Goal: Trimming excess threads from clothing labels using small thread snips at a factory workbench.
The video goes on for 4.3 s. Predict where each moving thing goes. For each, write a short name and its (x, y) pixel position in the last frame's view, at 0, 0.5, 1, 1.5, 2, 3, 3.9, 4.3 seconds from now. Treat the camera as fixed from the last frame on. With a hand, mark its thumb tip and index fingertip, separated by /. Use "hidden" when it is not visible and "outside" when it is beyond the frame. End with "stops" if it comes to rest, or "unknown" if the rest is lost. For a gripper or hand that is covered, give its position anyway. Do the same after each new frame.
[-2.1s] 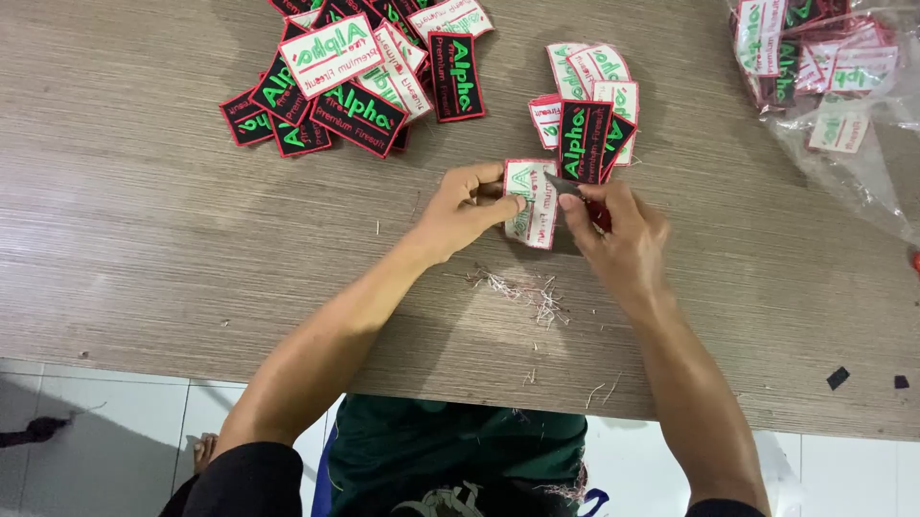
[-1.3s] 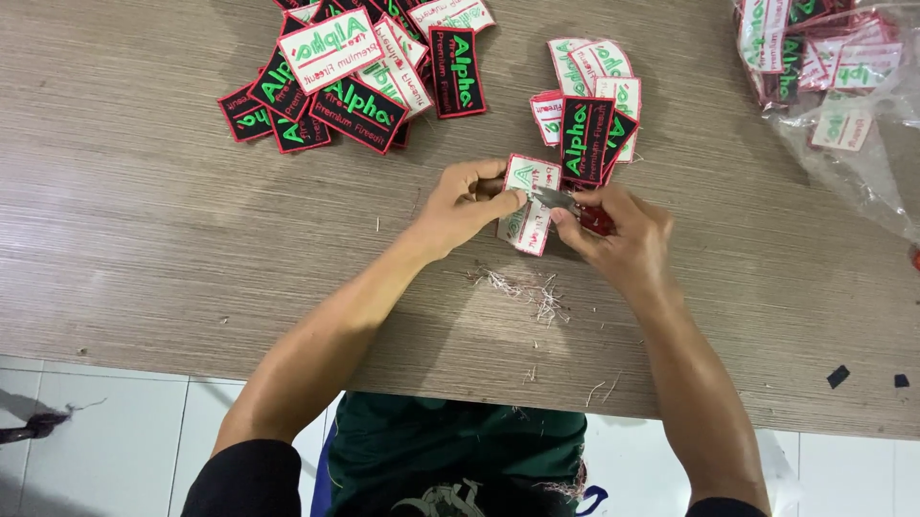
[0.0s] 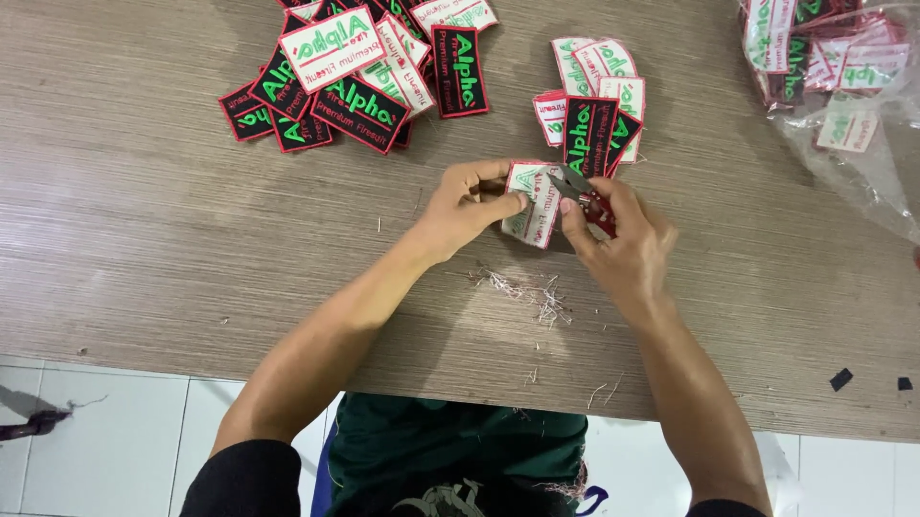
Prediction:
red-handled thread snips: (584, 197) (576, 201) (579, 200) (585, 207) (644, 189) (585, 204) (629, 197) (673, 188)
black Alpha label with white back: (533, 204) (530, 214) (533, 214) (533, 212) (525, 184) (547, 187) (563, 202) (595, 180)
left hand: (532, 194)/(537, 168) (526, 204)/(537, 188) (536, 197)/(545, 179) (540, 188)/(534, 206) (520, 167)/(518, 156) (544, 198)/(550, 169) (538, 213)/(537, 187) (528, 218)/(538, 190)
right hand: (571, 197)/(592, 185) (558, 201)/(579, 185) (562, 202)/(580, 203) (564, 198)/(579, 215) (596, 175)/(628, 182) (572, 211)/(577, 180) (580, 190)/(609, 195) (622, 175)/(645, 186)

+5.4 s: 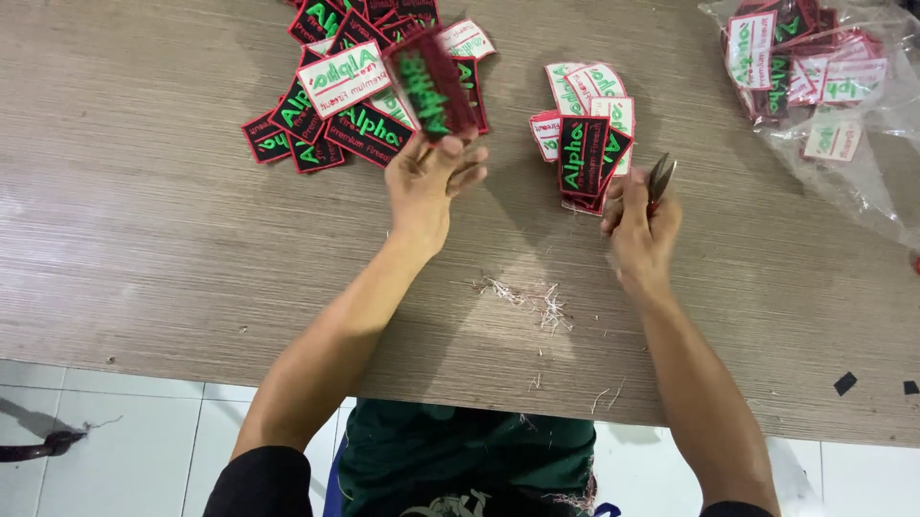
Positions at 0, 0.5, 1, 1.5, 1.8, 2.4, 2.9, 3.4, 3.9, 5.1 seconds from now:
red-handled thread snips: (658, 184) (605, 172) (619, 198) (610, 200) (586, 204) (568, 210) (559, 217) (587, 217) (562, 206) (637, 187)
black Alpha label with white back: (430, 86) (345, 111) stops
black Alpha label with red border: (582, 155) (586, 161) (571, 179) (567, 179) (557, 183) (550, 198) (549, 202) (553, 221) (548, 222) (556, 204)
left hand: (461, 139)/(458, 128) (555, 266)/(540, 231) (552, 255)/(538, 174) (532, 203)/(528, 178) (522, 193)/(520, 169) (520, 202)/(508, 149) (519, 200)/(517, 165) (524, 212)/(523, 172) (527, 214)/(529, 173) (522, 199)/(520, 166)
right hand: (642, 168)/(613, 194) (570, 176)/(617, 148) (576, 183)/(589, 188) (572, 184)/(583, 202) (572, 207)/(595, 195) (553, 210)/(581, 197) (540, 216)/(561, 207) (545, 213)/(568, 181) (577, 213)/(567, 200) (573, 191)/(622, 170)

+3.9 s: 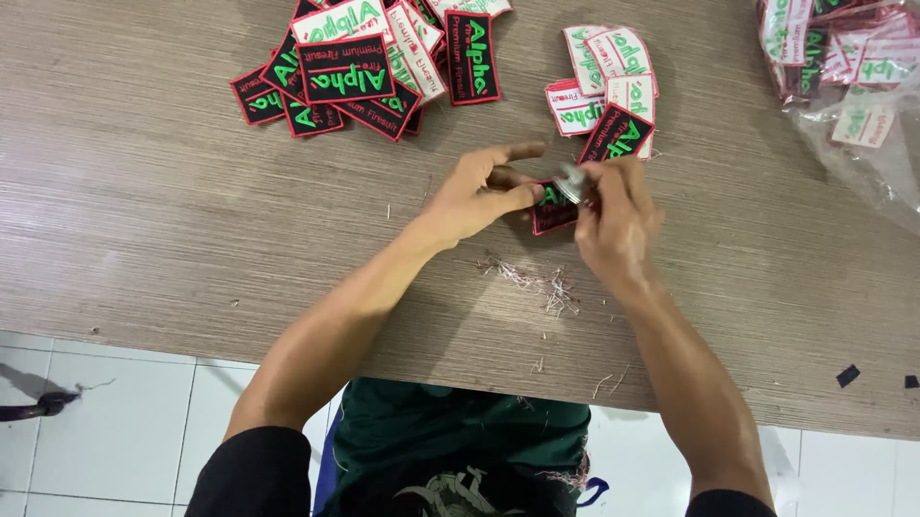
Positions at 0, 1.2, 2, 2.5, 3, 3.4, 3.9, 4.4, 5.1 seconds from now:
red-handled thread snips: (576, 185) (661, 168) (647, 168) (648, 168) (650, 169) (600, 188) (580, 187) (582, 190) (666, 185)
black Alpha label with red border: (563, 203) (574, 183) (577, 165) (582, 152) (579, 154) (585, 159) (583, 154) (584, 155) (594, 161)
left hand: (539, 192)/(543, 148) (535, 176)/(535, 139) (532, 166)/(532, 163) (522, 146)/(517, 114) (518, 148)/(505, 100) (529, 164)/(514, 117) (540, 167)/(523, 119) stops
right hand: (592, 193)/(583, 179) (591, 170)/(645, 148) (614, 155)/(608, 173) (616, 153)/(618, 169) (612, 154)/(614, 171) (583, 189)/(613, 178) (563, 189)/(590, 176) (565, 187)/(590, 176) (607, 168)/(663, 160)

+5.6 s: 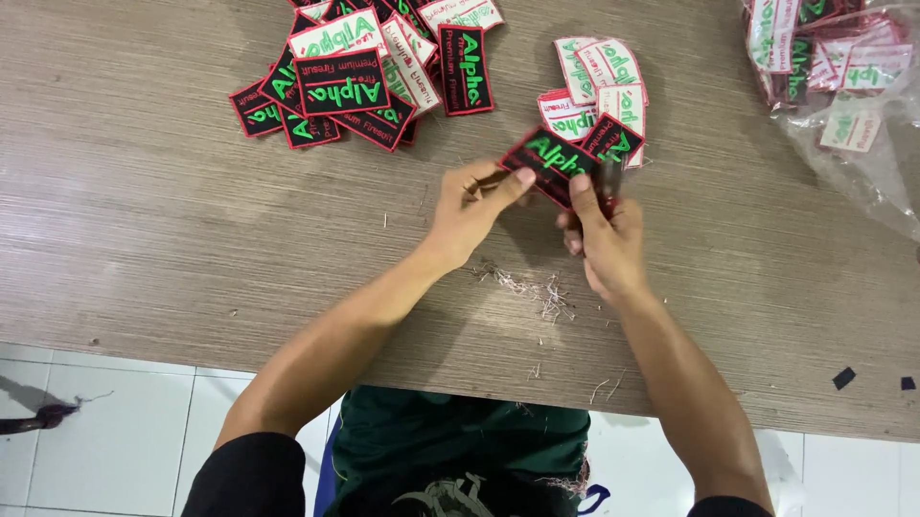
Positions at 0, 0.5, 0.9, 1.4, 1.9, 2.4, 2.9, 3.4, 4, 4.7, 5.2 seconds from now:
red-handled thread snips: (609, 187) (616, 201) (614, 214) (605, 213) (605, 210) (604, 219) (599, 223) (598, 225) (602, 220) (602, 219) (618, 207)
black Alpha label with red border: (552, 167) (527, 205) (531, 217) (529, 217) (531, 219) (531, 225) (532, 233) (532, 239) (532, 236) stops
left hand: (527, 177)/(525, 174) (533, 186)/(541, 191) (547, 190)/(536, 202) (546, 185)/(529, 203) (549, 188)/(533, 203) (551, 199)/(540, 210) (549, 209)/(549, 215) (550, 219)/(553, 221) (544, 208)/(541, 219) (542, 195)/(543, 201) (532, 197)/(533, 220)
right hand: (578, 171)/(569, 201) (574, 189)/(567, 197) (582, 205)/(577, 228) (582, 207)/(583, 226) (588, 202)/(588, 225) (572, 203)/(573, 226) (567, 209)/(565, 233) (568, 213)/(569, 238) (572, 204)/(578, 237) (572, 201)/(573, 229) (575, 204)/(575, 195)

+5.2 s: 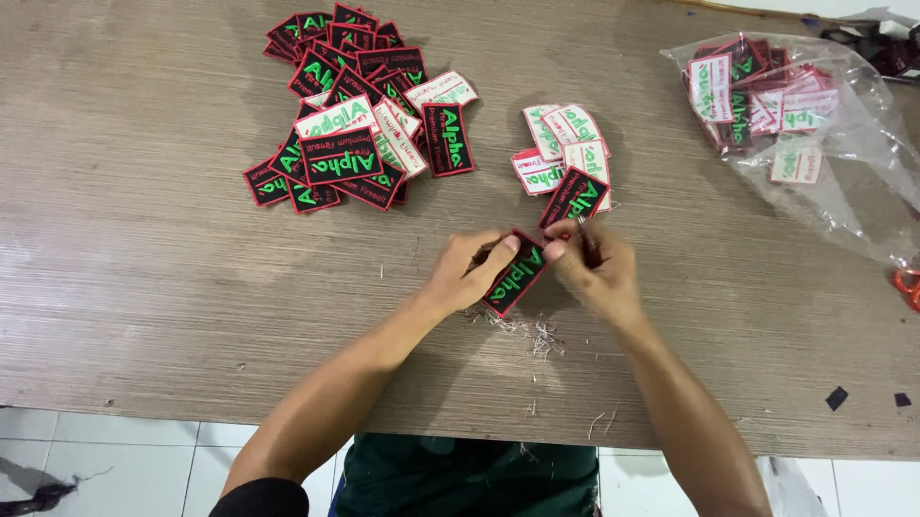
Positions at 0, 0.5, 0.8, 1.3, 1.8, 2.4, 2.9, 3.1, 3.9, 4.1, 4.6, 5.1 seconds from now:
black Alpha label with red border: (509, 274) (510, 277) (515, 216) (481, 237) (483, 237) (499, 245) (511, 266) (513, 267) (513, 266) (513, 266) (515, 270) (516, 278)
left hand: (511, 242)/(514, 262) (521, 246)/(520, 254) (539, 288)/(539, 244) (523, 242)/(516, 236) (521, 247)/(519, 246) (531, 280)/(524, 267) (528, 248)/(525, 256) (526, 249)/(522, 258) (524, 246)/(524, 242) (524, 249)/(526, 241) (529, 251)/(528, 250) (523, 254)/(526, 267)
right hand: (549, 246)/(549, 238) (546, 243)/(546, 245) (545, 236)/(544, 238) (551, 240)/(546, 261) (552, 242)/(550, 265) (560, 246)/(551, 247) (542, 251)/(550, 263) (568, 237)/(564, 262) (558, 246)/(581, 256) (556, 247)/(583, 256) (558, 250)/(575, 256) (556, 255)/(561, 253)

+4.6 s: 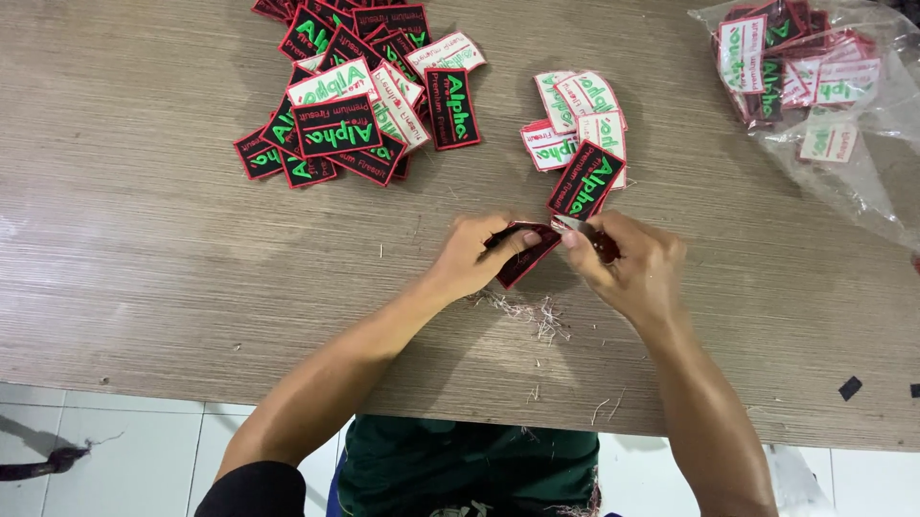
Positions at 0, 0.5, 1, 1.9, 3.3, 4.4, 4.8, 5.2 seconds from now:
red-handled thread snips: (591, 236) (586, 236) (587, 247) (592, 244) (573, 243) (596, 210) (613, 207) (625, 204)
black Alpha label with red border: (523, 253) (523, 261) (528, 265) (529, 266) (523, 264) (531, 233) (540, 217) (555, 200)
left hand: (539, 233)/(537, 231) (532, 236)/(535, 248) (534, 239)/(529, 258) (539, 241)/(534, 258) (536, 240)/(527, 260) (492, 182)/(495, 182) (529, 233)/(528, 230) (497, 178)/(506, 170)
right hand: (569, 232)/(587, 238) (567, 237)/(573, 235) (562, 236)/(563, 247) (567, 235)/(571, 244) (544, 246)/(552, 249) (565, 197)/(561, 228) (588, 190)/(577, 213) (599, 188)/(590, 205)

